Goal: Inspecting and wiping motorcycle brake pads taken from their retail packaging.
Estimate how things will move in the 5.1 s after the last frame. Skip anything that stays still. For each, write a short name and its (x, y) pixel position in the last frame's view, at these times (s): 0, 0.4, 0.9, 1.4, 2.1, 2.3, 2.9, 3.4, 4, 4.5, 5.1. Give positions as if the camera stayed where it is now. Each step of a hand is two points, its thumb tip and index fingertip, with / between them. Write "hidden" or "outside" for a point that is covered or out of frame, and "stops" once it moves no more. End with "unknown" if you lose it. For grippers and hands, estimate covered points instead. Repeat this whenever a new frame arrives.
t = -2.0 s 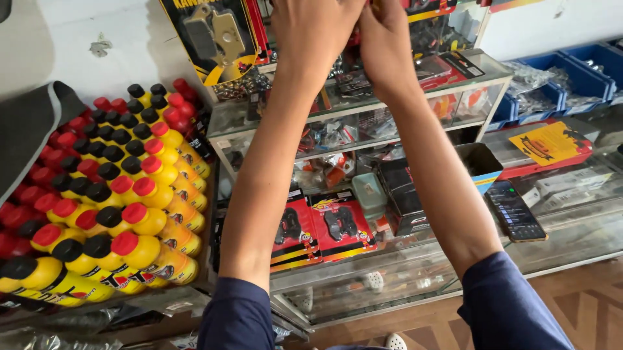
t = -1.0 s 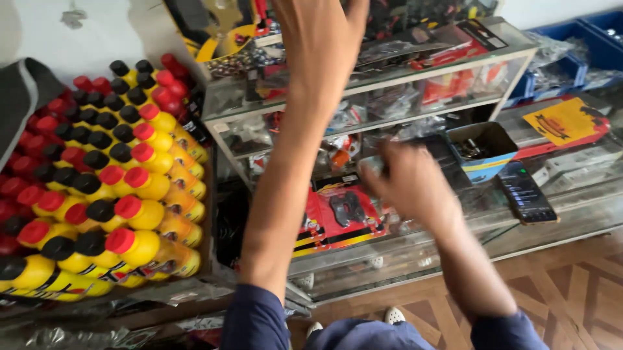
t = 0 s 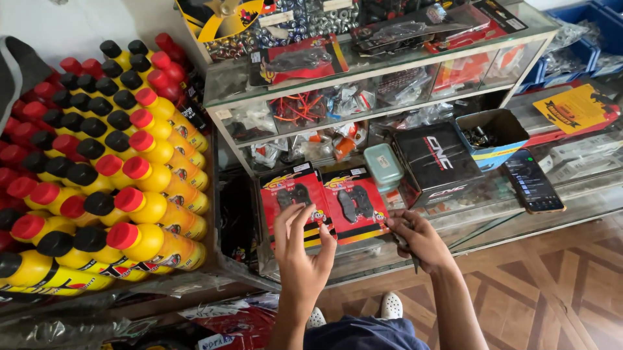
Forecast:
red GT brake pad pack: (354, 204) (354, 204) (356, 199) (358, 195) (371, 203) (373, 207) (374, 219) (399, 226) (386, 223) (401, 219) (412, 232)
small dark wiping cloth: (405, 245) (398, 229) (399, 229) (398, 223) hidden hidden hidden (440, 221) (438, 238) (447, 206) (411, 204)
left hand: (325, 230)/(316, 206) (355, 249)/(358, 231) (355, 243)/(360, 223) (358, 234)/(366, 222) (347, 219)/(347, 197) (349, 220)/(341, 199) (371, 236)/(371, 222) (403, 241)/(389, 223) (380, 242)/(379, 225) (400, 241)/(406, 229) (406, 250)/(412, 227)
right hand: (391, 220)/(385, 217) (376, 241)/(389, 209) (384, 236)/(390, 205) (382, 223)/(382, 205) (402, 225)/(402, 216) (403, 233)/(405, 224) (411, 241)/(409, 240) (451, 232)/(452, 201) (427, 259)/(418, 227) (436, 220)/(432, 203) (399, 220)/(393, 201)

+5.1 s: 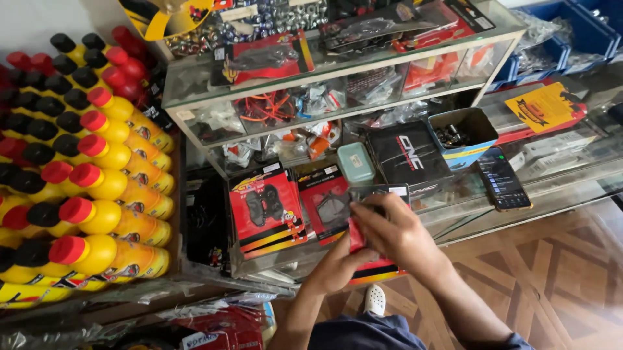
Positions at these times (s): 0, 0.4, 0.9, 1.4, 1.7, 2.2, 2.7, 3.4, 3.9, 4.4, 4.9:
red GT brake pad pack: (378, 233) (364, 208) (387, 232) (358, 212) (383, 228) (389, 224) (402, 220) (423, 202) (411, 221) (380, 192) (375, 241)
small dark wiping cloth: (370, 209) (357, 253) (409, 184) (396, 229) (403, 182) (358, 216) (403, 205) (444, 252) (444, 198) (405, 196) (446, 218)
left hand: (371, 252)/(377, 229) (336, 220)/(357, 210) (372, 242)/(380, 227) (343, 218)/(350, 212) (372, 227)/(377, 228) (339, 204)/(362, 191) (379, 207)/(373, 183) (406, 206)/(379, 166) (407, 234)/(430, 196) (358, 207)/(385, 196) (361, 240)/(376, 246)
right hand: (359, 225)/(352, 206) (365, 269)/(360, 253) (405, 207)/(404, 193) (393, 240)/(393, 230) (399, 195)/(399, 185) (369, 234)/(366, 222) (410, 220)/(406, 211) (444, 236)/(442, 230) (420, 248)/(440, 189) (383, 260)/(408, 208) (385, 266)/(433, 224)

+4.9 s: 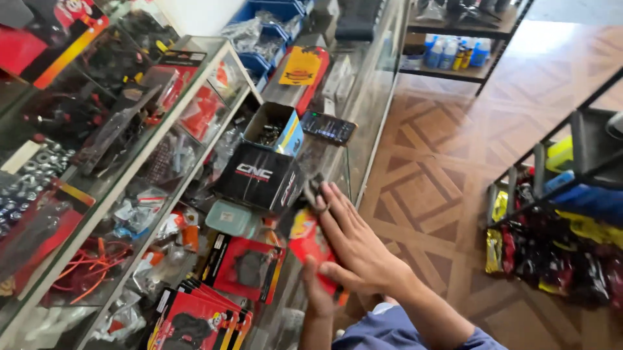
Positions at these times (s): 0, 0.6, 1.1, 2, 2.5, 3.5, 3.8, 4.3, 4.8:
red GT brake pad pack: (313, 248) (286, 243) (306, 258) (319, 327) (354, 255) (335, 253) (328, 257) (334, 260) (334, 265)
small dark wiping cloth: (314, 192) (284, 286) (348, 245) (371, 235) (377, 232) (336, 255) (328, 258) (332, 257) (330, 240)
left hand: (304, 259)/(318, 249) (266, 272)/(297, 249) (282, 283)/(293, 250) outside/(313, 335) (346, 254)/(351, 240) (330, 258)/(336, 243) (319, 264)/(328, 247) stops
right hand: (319, 267)/(314, 204) (318, 311)/(295, 285) (362, 270)/(347, 255) (353, 325)/(352, 316) (376, 244)/(374, 227) (342, 283)/(337, 253) (335, 287)/(330, 256) (339, 282)/(333, 254) (333, 270)/(329, 242)

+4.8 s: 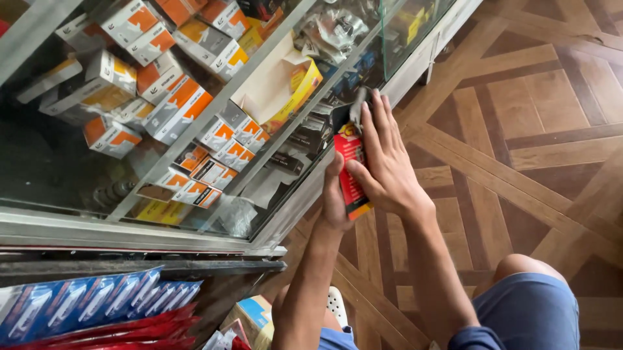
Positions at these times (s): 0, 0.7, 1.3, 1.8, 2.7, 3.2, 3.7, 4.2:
red GT brake pad pack: (352, 160) (365, 146) (414, 174) (400, 145) hidden hidden hidden hidden
small dark wiping cloth: (359, 107) (356, 138) (425, 108) outside hidden hidden hidden hidden
left hand: (331, 149)/(362, 129) (349, 154)/(368, 130) (437, 204)/(396, 139) (362, 204)/(374, 128) unknown
right hand: (345, 167)/(357, 111) (354, 186)/(360, 133) (420, 262)/(415, 198) outside/(601, 17) unknown

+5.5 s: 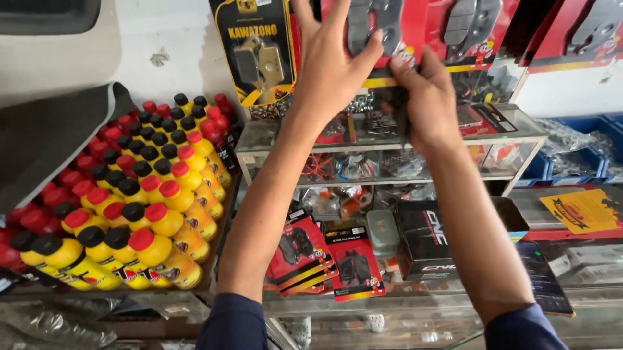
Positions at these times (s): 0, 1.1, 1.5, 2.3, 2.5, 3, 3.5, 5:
red GT brake pad pack: (375, 27) (382, 48) hidden hidden hidden hidden hidden hidden
red brake pad pack with black header: (352, 262) (352, 262) (352, 262) (352, 262) (348, 262) (367, 287) (366, 257) (360, 329)
small dark wiping cloth: (397, 105) (379, 84) (382, 119) (383, 280) (386, 288) (419, 315) (445, 271) (386, 287)
left hand: (378, 39)/outside (375, 34)/(354, 15) unknown
right hand: (400, 61)/(393, 52) (377, 58)/(368, 73) (385, 109)/(382, 118) (364, 286)/(377, 272) (369, 287)/(375, 272) (400, 313)/(397, 296) (443, 269)/(446, 252) (394, 311)/(384, 293)

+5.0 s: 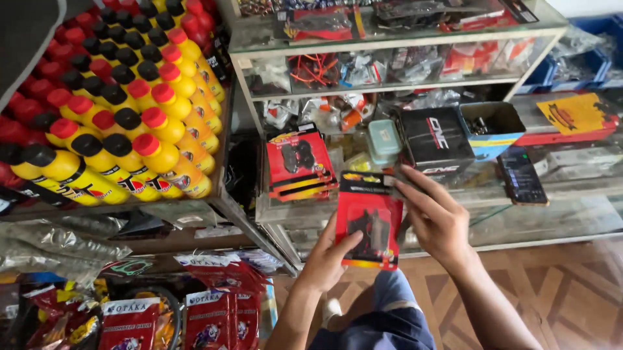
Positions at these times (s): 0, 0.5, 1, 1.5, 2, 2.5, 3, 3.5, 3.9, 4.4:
red brake pad pack with black header: (369, 221) (341, 212) (378, 194) (425, 209) (428, 183) (416, 168) (409, 167) (396, 167) (394, 160) (370, 163)
small dark wiping cloth: (397, 180) (374, 246) (398, 242) (420, 172) (461, 189) (452, 194) (436, 158) (425, 166) (421, 168) (416, 171)
left hand: (360, 233)/(351, 204) (338, 228)/(333, 206) (362, 217)/(367, 195) (402, 216)/(398, 198) (389, 194)/(407, 184) (401, 174)/(400, 161) (393, 178)/(391, 164) (383, 180)/(388, 173) (364, 177)/(383, 165) (358, 172)/(362, 163)
right hand: (404, 201)/(396, 185) (379, 273)/(370, 254) (397, 261)/(391, 246) (430, 196)/(422, 169) (468, 247)/(449, 235) (475, 220)/(459, 202) (450, 173)/(443, 151) (418, 198)/(420, 150) (377, 192)/(369, 144) (405, 220)/(400, 177)

